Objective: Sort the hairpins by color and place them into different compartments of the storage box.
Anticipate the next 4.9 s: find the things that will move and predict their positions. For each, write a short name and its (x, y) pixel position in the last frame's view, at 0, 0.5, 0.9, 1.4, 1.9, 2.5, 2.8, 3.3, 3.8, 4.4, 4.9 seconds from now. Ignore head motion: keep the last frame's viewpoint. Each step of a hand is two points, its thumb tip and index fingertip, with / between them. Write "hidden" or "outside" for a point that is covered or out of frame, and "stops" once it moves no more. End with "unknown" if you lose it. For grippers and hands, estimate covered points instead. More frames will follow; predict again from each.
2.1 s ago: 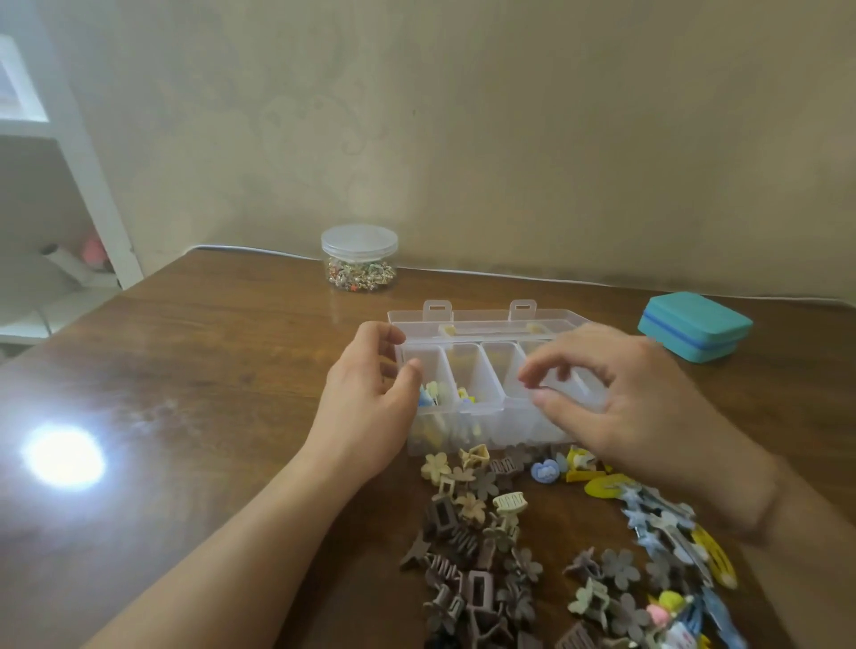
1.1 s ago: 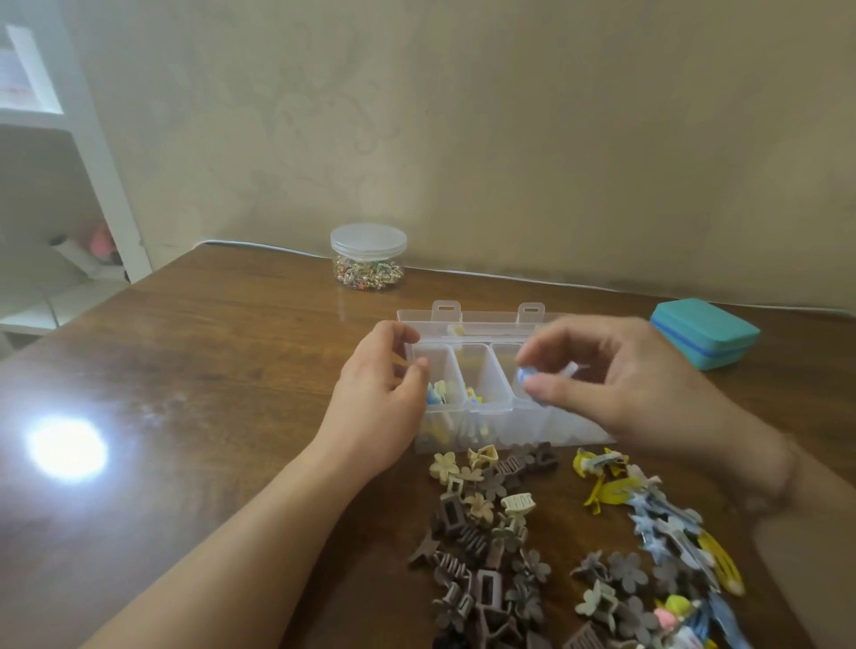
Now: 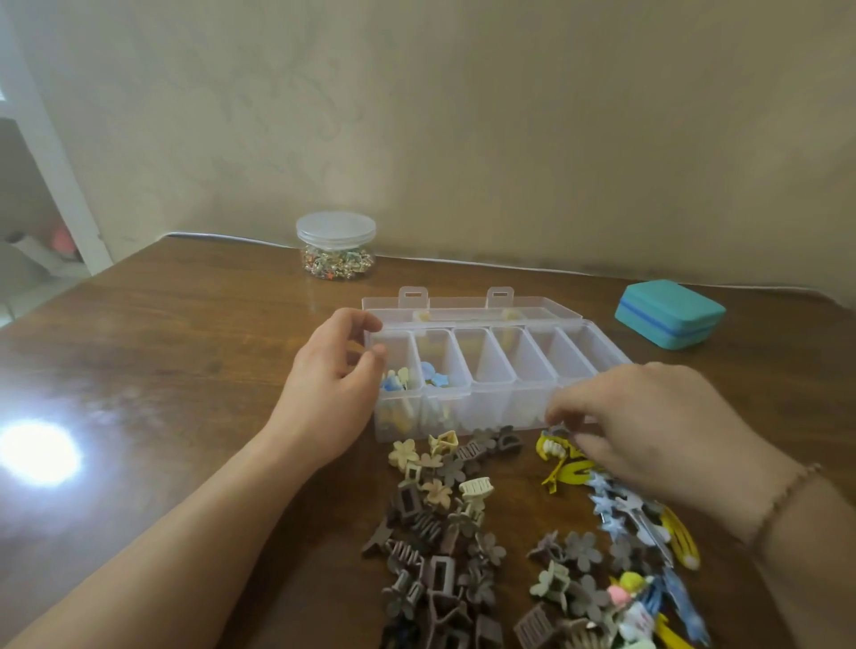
small grey hair clip: (560, 431) (433, 362) hidden hidden hidden hidden hidden hidden hidden hidden hidden
thin yellow hair clip: (552, 478) (552, 478) (552, 478) (501, 417) (433, 375) stops
yellow hair clip with white ornament: (550, 447) (550, 447) (550, 447) (550, 447) (550, 447) (542, 456) (504, 367) (477, 407) (477, 407) hidden hidden
small yellow star hair clip: hidden (574, 448) (574, 448) (574, 448) (574, 448) (574, 448) (574, 448) (574, 448) (564, 445) (477, 410) (477, 410)
right hand: (546, 415)/(520, 400) (451, 360)/(428, 354) (555, 452)/(530, 444) (494, 425)/(489, 418) (506, 309)/(516, 324) (522, 446)/(496, 429) (512, 372)/(494, 360) (563, 373)/(549, 377) (542, 437)/(532, 435) (490, 365)/(473, 360) (565, 478)/(547, 445)

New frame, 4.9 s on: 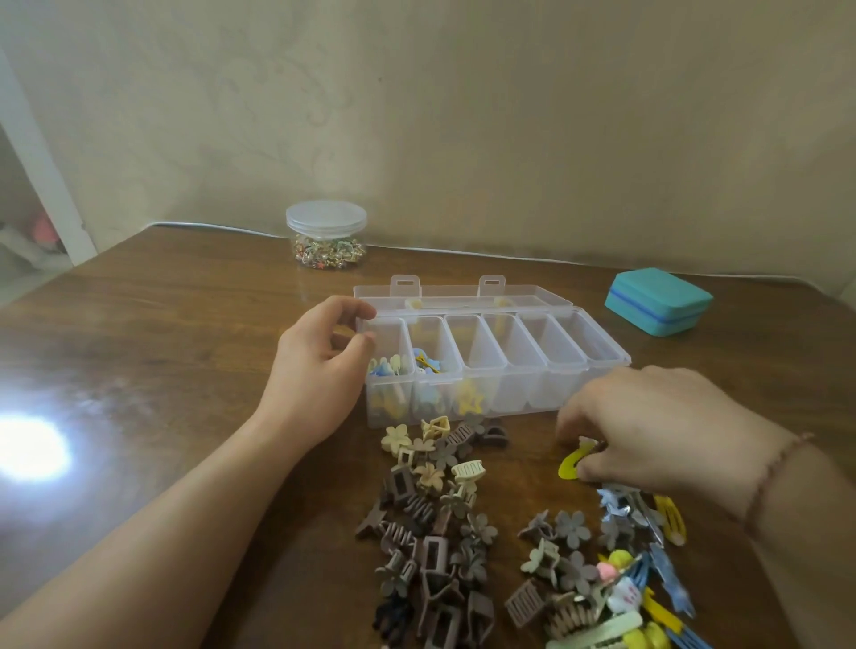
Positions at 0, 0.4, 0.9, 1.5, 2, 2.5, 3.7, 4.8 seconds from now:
yellow oval hair clip: (576, 462) (523, 392) (462, 366) (462, 366) hidden hidden hidden hidden
grey-green hair clip: (630, 474) (630, 474) (630, 474) (630, 474) (630, 474) (617, 468) (478, 369) hidden
light blue star hair clip: (611, 503) (611, 503) (611, 503) (611, 503) (611, 503) (611, 503) (611, 503) (478, 347)
right hand: (555, 460)/(538, 429) (521, 403)/(518, 396) (484, 324)/(476, 322) (532, 431)/(514, 428) (484, 359)/(475, 354) (609, 495)/(582, 466) (500, 350)/(503, 359) (477, 324)/(472, 312)

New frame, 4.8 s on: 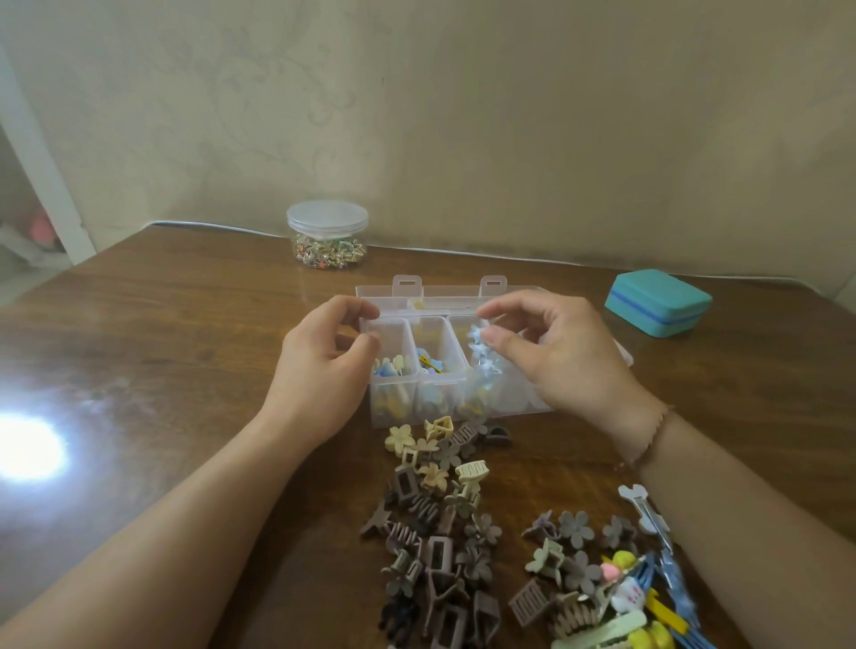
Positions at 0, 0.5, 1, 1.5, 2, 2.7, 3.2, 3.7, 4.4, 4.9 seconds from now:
light blue star hair clip: (481, 348) (483, 392) (483, 392) hidden hidden hidden hidden hidden hidden hidden
white bone-shaped metal hair clip: (645, 508) (645, 508) (648, 506) (488, 346) (476, 374) hidden hidden hidden hidden hidden
yellow snap hair clip: (677, 521) (677, 521) (677, 521) (677, 521) (677, 521) (582, 318) (475, 356) stops
long blue hair clip: (693, 638) (693, 638) (693, 638) (693, 638) (693, 638) (693, 638) (693, 638) (690, 639) (470, 319) hidden
right hand: (481, 325)/(476, 313) (575, 406)/(584, 399) (603, 479)/(592, 474) (486, 332)/(479, 316) (662, 443)/(612, 390) (566, 321)/(569, 300) (546, 331)/(546, 331) outside/(684, 615) (474, 318)/(475, 321) (595, 450)/(583, 433)

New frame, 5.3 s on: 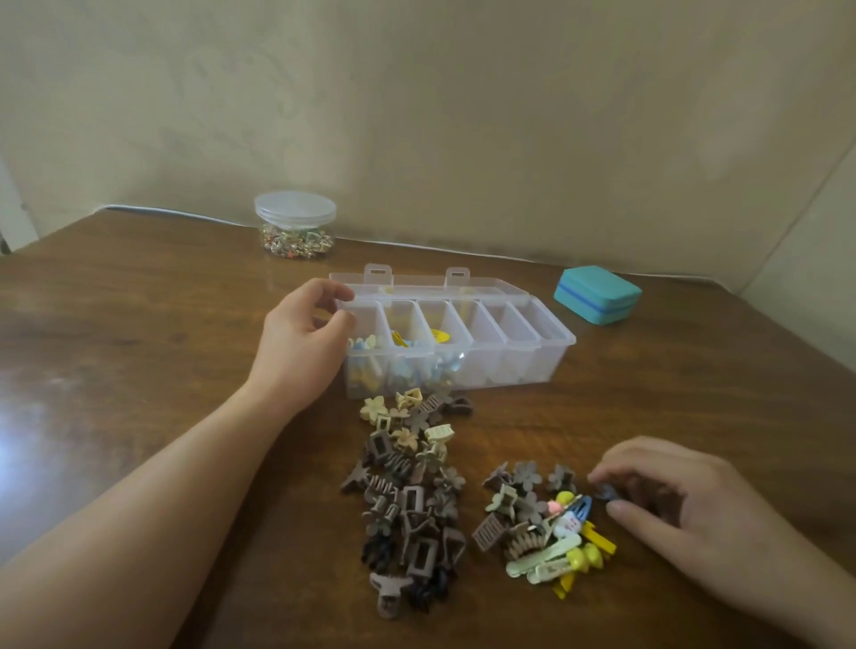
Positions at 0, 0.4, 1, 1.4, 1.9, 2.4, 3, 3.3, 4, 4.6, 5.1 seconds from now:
grey-blue bow hair clip: (606, 492) (474, 422) (474, 428) (441, 335) hidden hidden hidden hidden hidden hidden hidden
hair clip with pink and yellow beads: (558, 504) (558, 504) (558, 504) (558, 504) (558, 504) (558, 504) (524, 502) (528, 478) (361, 339) stops
pale green hair clip with yellow ornament: (568, 563) (568, 563) (568, 563) (568, 563) (568, 563) (568, 563) (568, 563) (568, 563) (568, 563) (568, 563) (545, 408)
right hand: (601, 518)/(579, 495) (531, 336)/(506, 323) (474, 429)/(468, 421) (440, 332)/(453, 341) (526, 505)/(499, 465) (544, 497)/(514, 451) (520, 508)/(502, 487) (537, 486)/(536, 470) (376, 309)/(397, 323) (583, 611)/(551, 545) (560, 427)/(558, 420)

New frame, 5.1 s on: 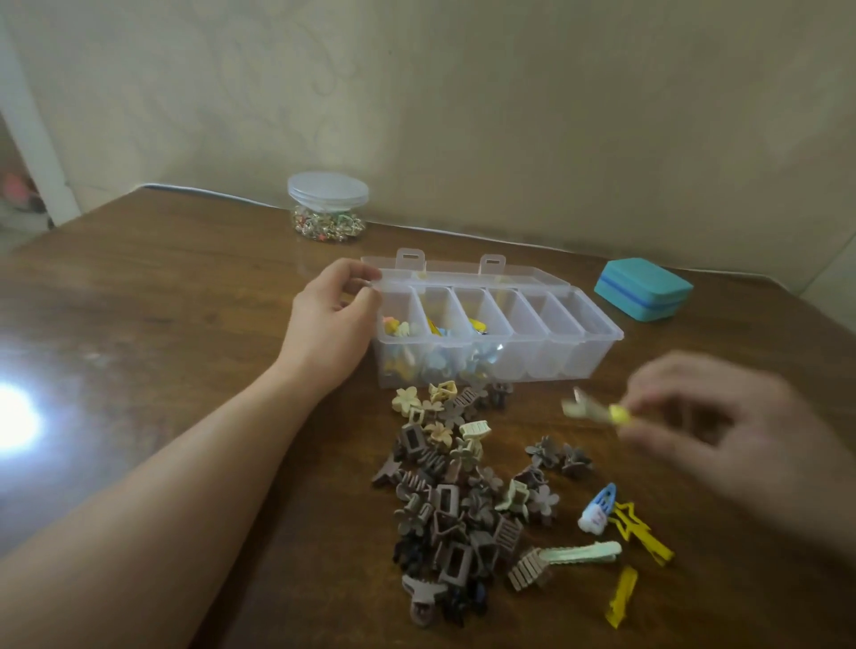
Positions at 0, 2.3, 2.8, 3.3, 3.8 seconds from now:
pale green hair clip with yellow ornament: (598, 411) (478, 321) stops
flat pale green hair clip: (580, 553) hidden (470, 282) hidden hidden
blue snap clip with white charm: (598, 510) (598, 510) (598, 510) (598, 510) (584, 460)

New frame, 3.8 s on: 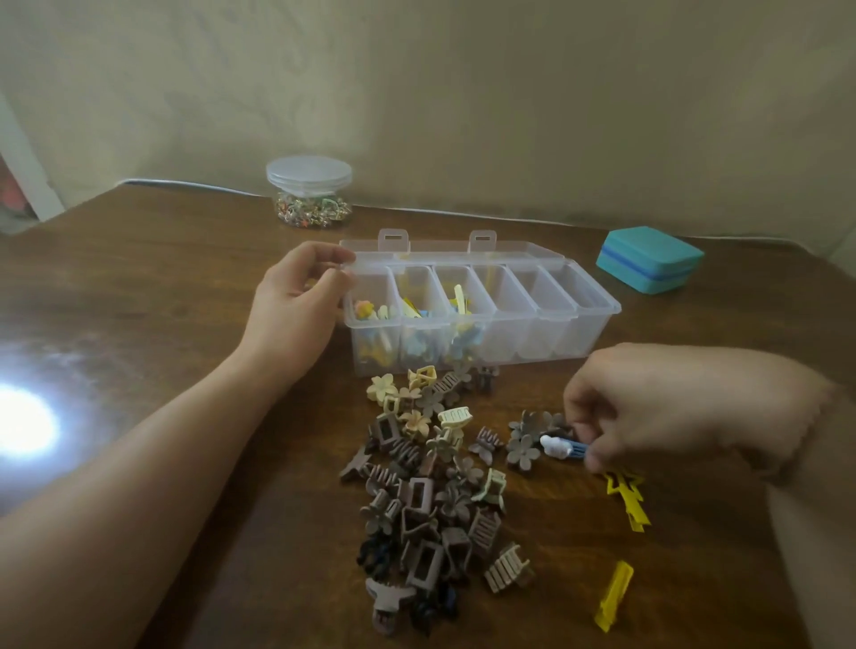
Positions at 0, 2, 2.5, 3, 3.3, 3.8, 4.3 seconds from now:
long yellow star hair clip: (627, 498) (352, 306) (363, 303) stops
straight yellow hair clip: (614, 595) hidden hidden (655, 624) (641, 418) (392, 291) (392, 291)
left hand: (340, 270)/(354, 257) (340, 268)/(357, 256) (372, 283)/(365, 252) (368, 284)/(366, 250) (368, 287)/(368, 252) (369, 285)/(366, 252) (350, 285)/(356, 250)
right hand: (576, 470)/(585, 457) (367, 292)/(362, 303) unknown

